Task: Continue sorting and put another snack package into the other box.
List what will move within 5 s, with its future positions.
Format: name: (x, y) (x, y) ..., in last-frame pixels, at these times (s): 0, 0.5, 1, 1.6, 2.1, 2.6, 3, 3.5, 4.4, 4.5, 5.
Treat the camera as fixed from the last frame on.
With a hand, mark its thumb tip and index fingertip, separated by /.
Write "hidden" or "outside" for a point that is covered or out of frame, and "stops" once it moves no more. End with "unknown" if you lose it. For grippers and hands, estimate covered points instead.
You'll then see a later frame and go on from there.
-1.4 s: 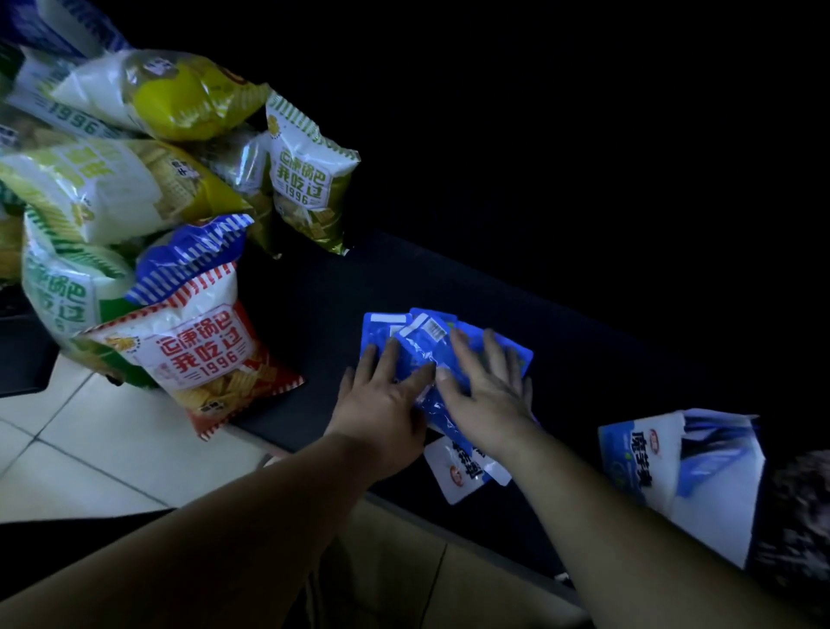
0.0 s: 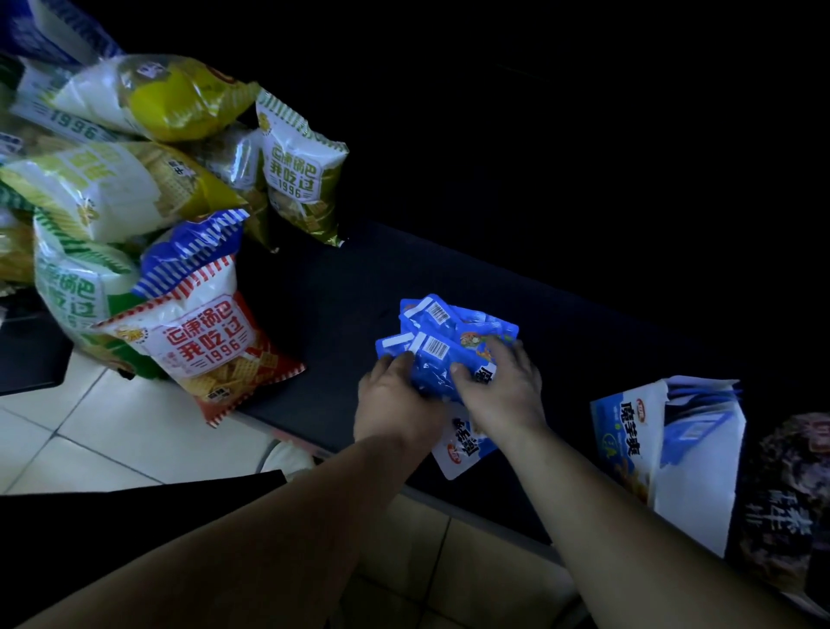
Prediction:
bunch of blue snack packets: (444, 357) (462, 374) (457, 388) (448, 375) (438, 365) (445, 366) (449, 362) (445, 372) (432, 375) (434, 372) (446, 373)
left hand: (443, 393)/(419, 351) (448, 363)/(464, 300) (451, 373)/(437, 328) (421, 377)/(412, 334) (411, 379)/(408, 363) (405, 358)/(398, 337) (412, 354)/(418, 326) (418, 429)/(386, 388) (379, 392)/(377, 386) (368, 362)/(373, 353) (427, 376)/(389, 344)
right hand: (455, 363)/(484, 330) (434, 406)/(468, 341) (434, 460)/(473, 346) (430, 413)/(459, 351) (419, 371)/(481, 346) (433, 377)/(490, 317) (442, 391)/(476, 339) (457, 393)/(485, 343) (435, 366)/(466, 335) (451, 354)/(468, 330) (443, 428)/(495, 357)

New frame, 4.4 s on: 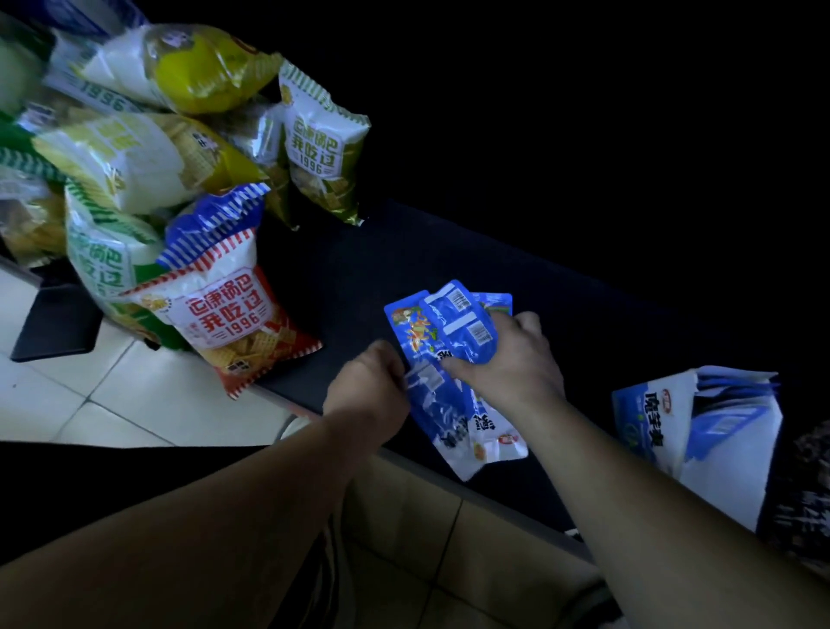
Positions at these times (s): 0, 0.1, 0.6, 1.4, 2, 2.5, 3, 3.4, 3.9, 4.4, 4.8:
bunch of blue snack packets: (450, 357) (452, 354) (464, 355) (465, 338) (454, 326) (460, 329) (468, 329) (483, 326) (540, 314) outside outside
left hand: (395, 372)/(394, 366) (386, 342)/(391, 333) (444, 358)/(407, 326) (442, 355)/(417, 322) (425, 340)/(407, 317) (436, 339)/(416, 302) (445, 328)/(448, 317) (474, 311)/(465, 262) (519, 273)/(501, 185) (740, 469)/outside (827, 452)/outside
right hand: (452, 348)/(486, 319) (470, 337)/(488, 314) (459, 410)/(515, 342) (457, 389)/(504, 344) (452, 350)/(490, 290) (447, 346)/(487, 285) (454, 333)/(480, 291) (497, 329)/(500, 272) (538, 308)/(573, 220) (780, 451)/outside outside

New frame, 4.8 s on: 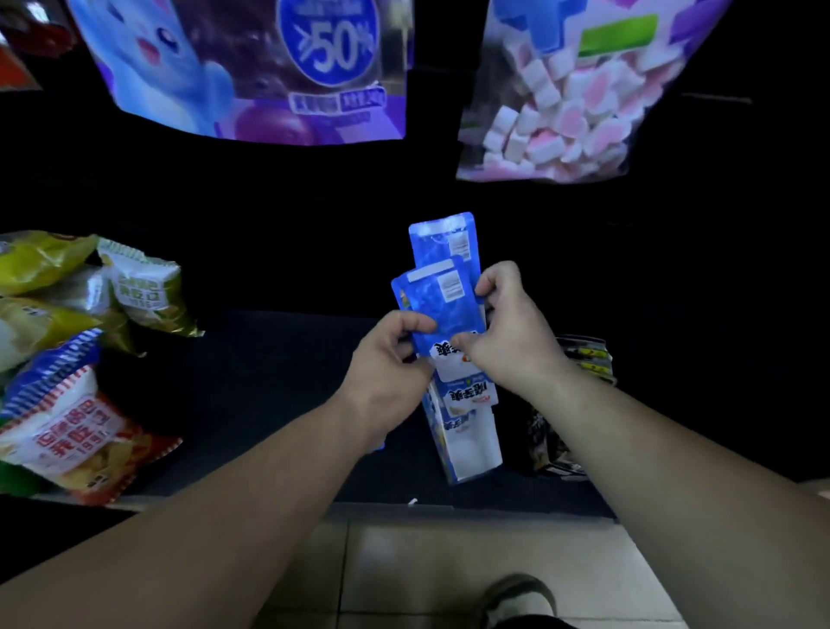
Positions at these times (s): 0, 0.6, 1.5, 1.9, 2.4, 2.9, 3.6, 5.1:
bunch of blue snack packets: (447, 318) (462, 359) (451, 403) (450, 392) stops
blue and white display box: (464, 434) (464, 434) (449, 441) stops
blue and white snack packet: (335, 435) (335, 435) (335, 435) (334, 434) (334, 435) (328, 415) (458, 418) (452, 447)
left hand: (432, 370)/(438, 337) (438, 422)/(457, 379) (425, 434)/(443, 422) (342, 439)/(352, 417) (308, 459)/(317, 412) (308, 402)/(309, 410) (435, 385)/(430, 387) (441, 440)/(442, 434)
right hand: (454, 341)/(481, 293) (469, 380)/(466, 345) (470, 415)/(471, 358) (372, 416)/(381, 392) (352, 465)/(346, 431) (316, 427)/(315, 407) (473, 403)/(478, 395) (479, 427)/(470, 432)

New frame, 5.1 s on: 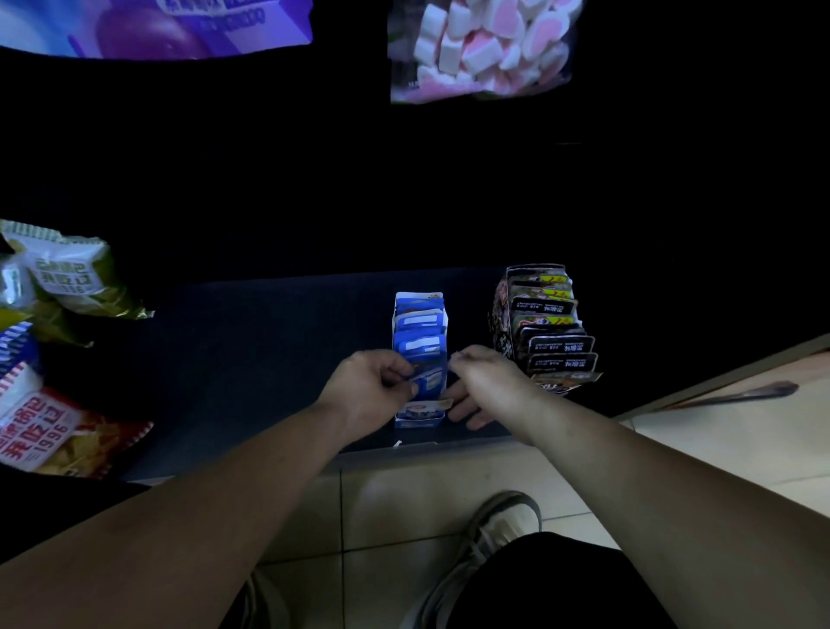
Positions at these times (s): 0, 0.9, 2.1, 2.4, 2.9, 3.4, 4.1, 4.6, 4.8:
blue and white snack packet: (425, 386) (432, 388) (419, 388) (421, 387) (421, 391) (423, 404) (423, 427) stops
blue and white snack packet: hidden hidden hidden hidden hidden (420, 374) (426, 364) (432, 338) (425, 336)
left hand: (414, 382)/(414, 376) (410, 386)/(421, 379) (395, 389)/(403, 363) (384, 408)/(408, 398) (403, 410)/(401, 348) (403, 417)/(401, 352) (404, 402)/(406, 375) (393, 370)/(390, 362) (386, 364)/(381, 347)
right hand: (449, 363)/(441, 370) (445, 378)/(447, 364) (452, 377)/(436, 354) (454, 372)/(436, 340) (449, 380)/(436, 352) (452, 366)/(435, 350) (447, 361)/(449, 347) (451, 324)/(448, 317) (459, 323)/(449, 329)

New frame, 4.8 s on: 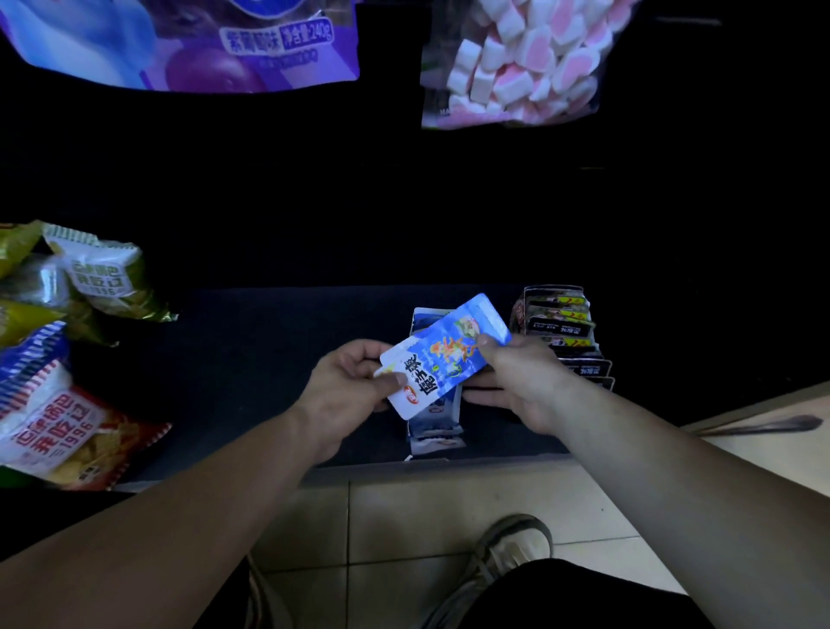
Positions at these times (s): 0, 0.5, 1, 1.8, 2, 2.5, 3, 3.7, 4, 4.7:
blue and white snack packet: (444, 354) (429, 351) (444, 355) (440, 381) (434, 409) (437, 429) stops
blue and white snack packet: hidden hidden hidden (382, 356) (389, 362) (437, 364) (439, 359) (442, 376) (438, 383) (442, 417)
left hand: (404, 380)/(399, 362) (425, 341)/(419, 323) (418, 347)/(429, 325) (373, 328)/(373, 331) (376, 341)/(378, 336) (431, 363)/(435, 338) (421, 366)/(425, 360) (422, 375)/(430, 366) (421, 390)/(433, 364) (416, 419)/(439, 406)
right hand: (476, 342)/(466, 347) (434, 360)/(428, 344) (442, 362)/(438, 348) (464, 367)/(457, 373) (455, 401)/(435, 384) (430, 334)/(426, 335) (450, 347)/(450, 332) (461, 354)/(456, 344) (464, 364)/(451, 340) (453, 364)/(444, 347)

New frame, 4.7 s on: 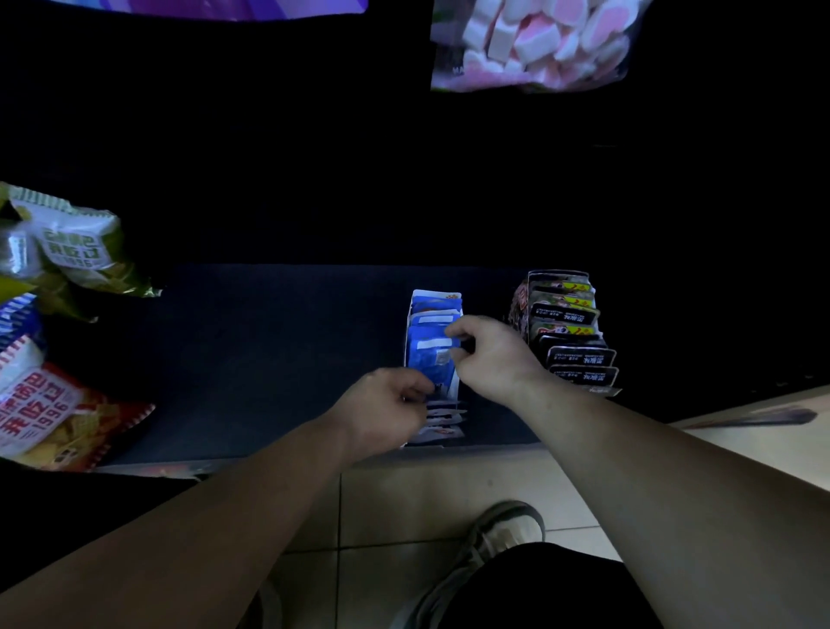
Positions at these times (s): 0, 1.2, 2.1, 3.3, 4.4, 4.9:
blue and white snack packet: (433, 363) (436, 323) (439, 392) (430, 392) (438, 402) (438, 402)
left hand: (413, 407)/(438, 393) (413, 339)/(403, 312) (420, 383)/(430, 361) (406, 385)/(413, 378) (440, 323)/(455, 305) (412, 336)/(435, 325)
right hand: (453, 349)/(444, 332) (455, 300)/(459, 287) (469, 365)/(451, 352) (452, 333)/(451, 341) (446, 342)/(445, 322) (447, 333)/(458, 321)

